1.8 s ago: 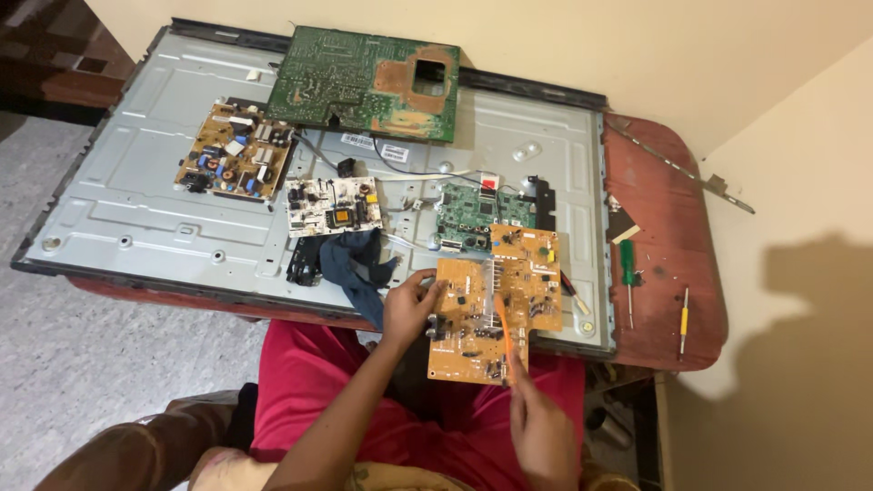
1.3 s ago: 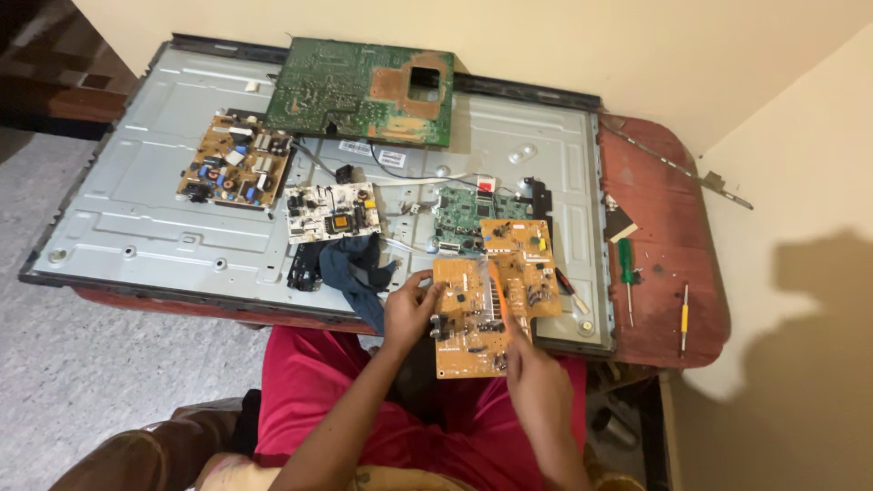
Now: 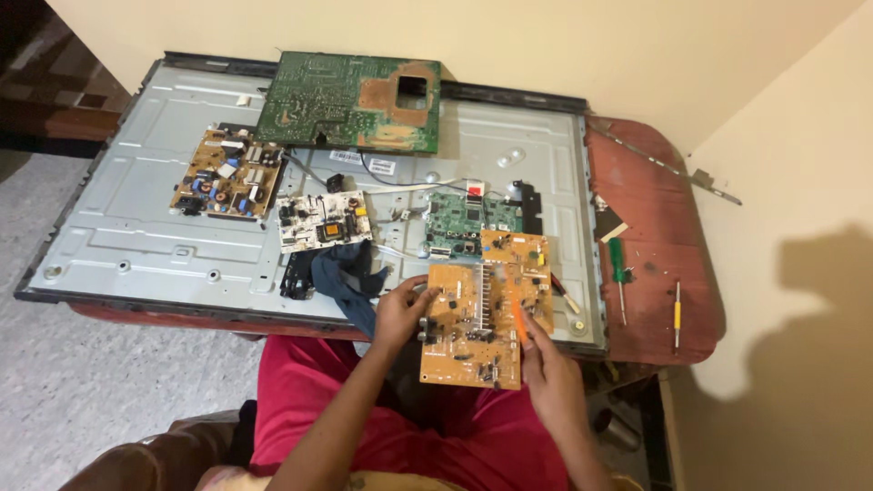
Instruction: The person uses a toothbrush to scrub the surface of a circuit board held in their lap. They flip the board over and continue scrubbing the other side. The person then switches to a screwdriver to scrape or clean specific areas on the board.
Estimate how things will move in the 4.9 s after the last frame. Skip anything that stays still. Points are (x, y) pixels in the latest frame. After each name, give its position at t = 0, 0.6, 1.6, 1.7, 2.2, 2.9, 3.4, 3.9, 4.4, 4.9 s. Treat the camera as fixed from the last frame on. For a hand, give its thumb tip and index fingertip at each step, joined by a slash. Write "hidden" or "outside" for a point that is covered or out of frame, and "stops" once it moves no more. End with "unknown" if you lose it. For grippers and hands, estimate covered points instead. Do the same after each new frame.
orange toothbrush: (518, 316) (513, 324) (514, 345) (511, 344) (566, 332) (558, 348) (558, 345) hidden hidden hidden
right hand: (530, 353)/(529, 319) (530, 358)/(522, 330) (525, 376)/(519, 342) (532, 382)/(521, 343) (605, 362)/(582, 334) (604, 368)/(579, 344) (599, 362)/(581, 338) (647, 359)/(627, 340) (654, 358)/(636, 343) (645, 353)/(629, 342)

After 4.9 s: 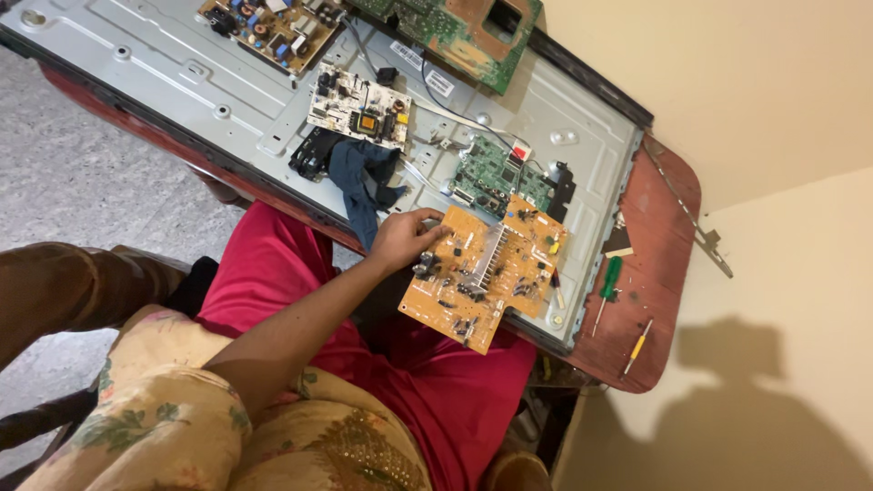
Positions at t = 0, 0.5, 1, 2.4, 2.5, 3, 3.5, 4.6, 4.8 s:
orange and green circuit board: (487, 273) (494, 272) (505, 268) (495, 274) stops
orange toothbrush: hidden hidden (583, 306) (519, 297) (559, 317) (545, 292) (546, 296) (556, 333) (551, 332)
left hand: (447, 232)/(440, 218) (452, 236)/(445, 222) (463, 225)/(460, 212) (455, 235)/(448, 224) stops
right hand: (623, 377)/(612, 361) (619, 364)/(611, 350) (578, 336)/(592, 302) (543, 346)/(535, 308) (569, 352)/(562, 316) (539, 339)/(549, 305) (545, 342)/(555, 311) (578, 366)/(575, 342) (574, 362)/(566, 333)

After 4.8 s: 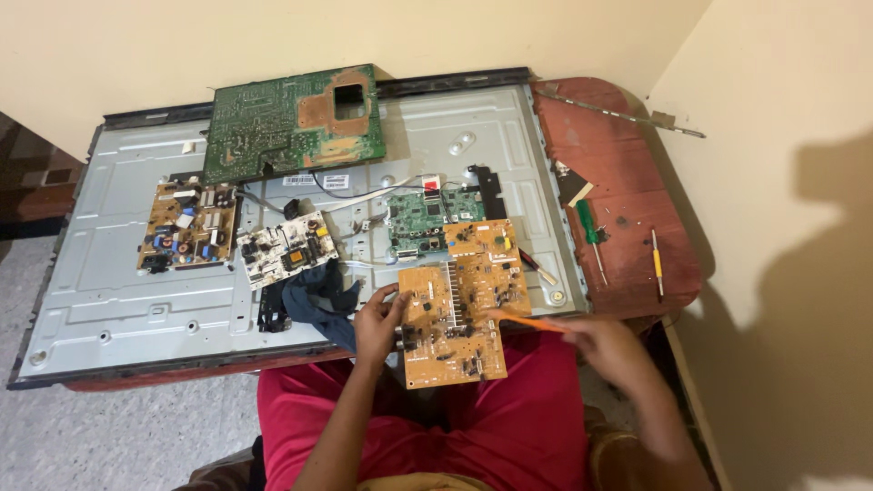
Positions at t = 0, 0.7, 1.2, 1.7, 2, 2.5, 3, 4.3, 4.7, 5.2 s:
orange toothbrush: (532, 322) (529, 328) (551, 314) (548, 314) (544, 307) (546, 313) (558, 300) (526, 277) (523, 251) (482, 274)
right hand: (569, 335)/(545, 315) (570, 342)/(550, 323) (593, 330)/(576, 315) (587, 325)/(571, 309) (587, 324)/(567, 302) (577, 337)/(563, 313) (592, 322)/(581, 303) (561, 319)/(543, 288) (541, 285)/(533, 256) (518, 299)/(499, 281)

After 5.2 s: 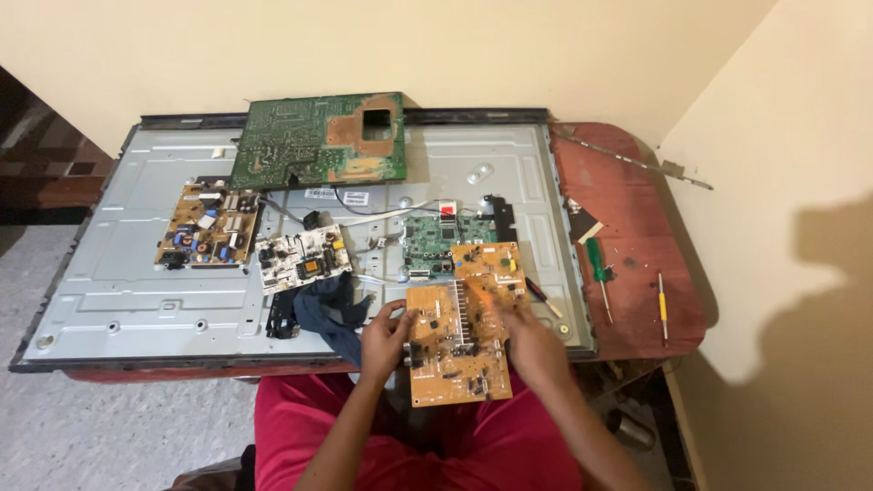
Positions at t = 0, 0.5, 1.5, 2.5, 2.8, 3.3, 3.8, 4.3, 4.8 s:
orange toothbrush: (488, 300) (508, 275) (524, 358) (514, 371) (475, 365) (493, 356) (499, 359) (499, 367) (503, 373)
right hand: (522, 327)/(504, 308) (518, 305)/(504, 272) (566, 376)/(542, 354) (539, 388)/(520, 366) (519, 376)/(498, 363) (540, 364)/(520, 355) (542, 372)/(520, 355) (544, 378)/(523, 363) (538, 384)/(517, 365)

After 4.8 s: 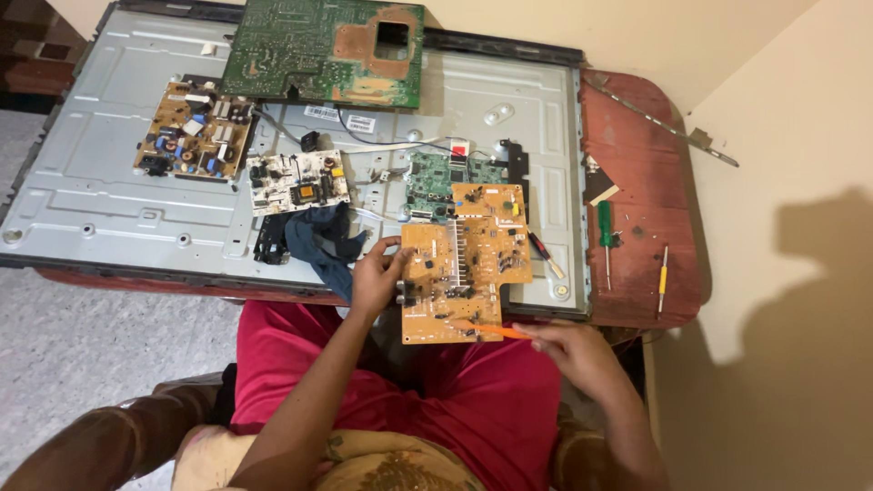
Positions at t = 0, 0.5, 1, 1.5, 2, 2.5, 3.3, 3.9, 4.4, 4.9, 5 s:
orange toothbrush: (496, 329) (460, 326) (467, 321) (510, 335) (512, 331) (485, 303) (438, 300) (429, 299) (433, 255) (540, 275) (548, 248)
right hand: (529, 345)/(512, 323) (485, 345)/(470, 331) (502, 341)/(484, 323) (548, 349)/(534, 327) (548, 346)/(533, 325) (518, 338)/(507, 311) (451, 359)/(447, 314) (447, 349)/(441, 313) (443, 303)/(439, 269) (552, 317)/(542, 308) (550, 282)/(545, 280)

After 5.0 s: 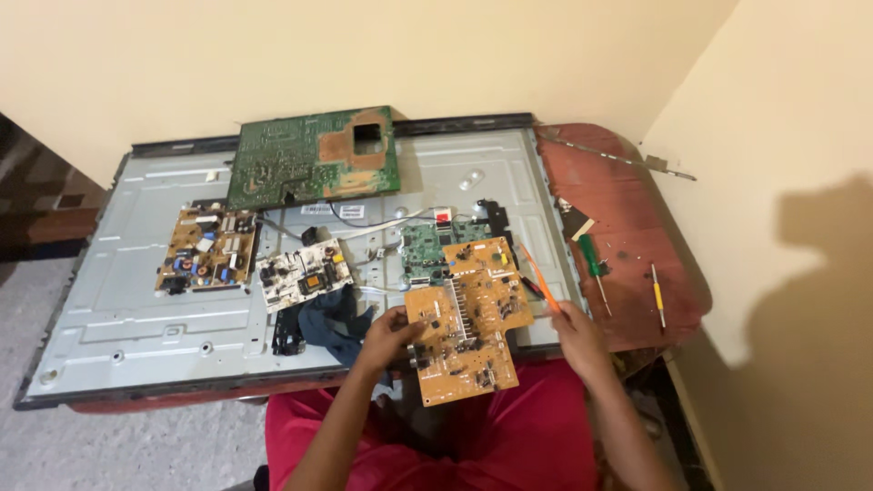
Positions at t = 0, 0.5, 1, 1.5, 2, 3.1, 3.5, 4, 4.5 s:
orange and green circuit board: (469, 321) (481, 248) (494, 296) (468, 292) (466, 291) (475, 304) stops
orange toothbrush: (542, 282) (602, 211) (601, 257) (566, 269) (538, 284) (501, 326) (482, 334) (487, 335) (500, 315)
left hand: (419, 324)/(417, 315) (402, 275)/(401, 256) (417, 305)/(425, 303) (403, 303)/(397, 284) (428, 312)/(430, 309) (425, 318)/(421, 287) (433, 349)/(417, 321) stops
right hand: (552, 313)/(547, 313) (563, 262)/(572, 247) (564, 287)/(555, 274) (523, 307)/(530, 282) (516, 314)/(529, 290) (520, 359)/(513, 327) (515, 372)/(500, 341) (521, 361)/(499, 346) (537, 356)/(519, 326)

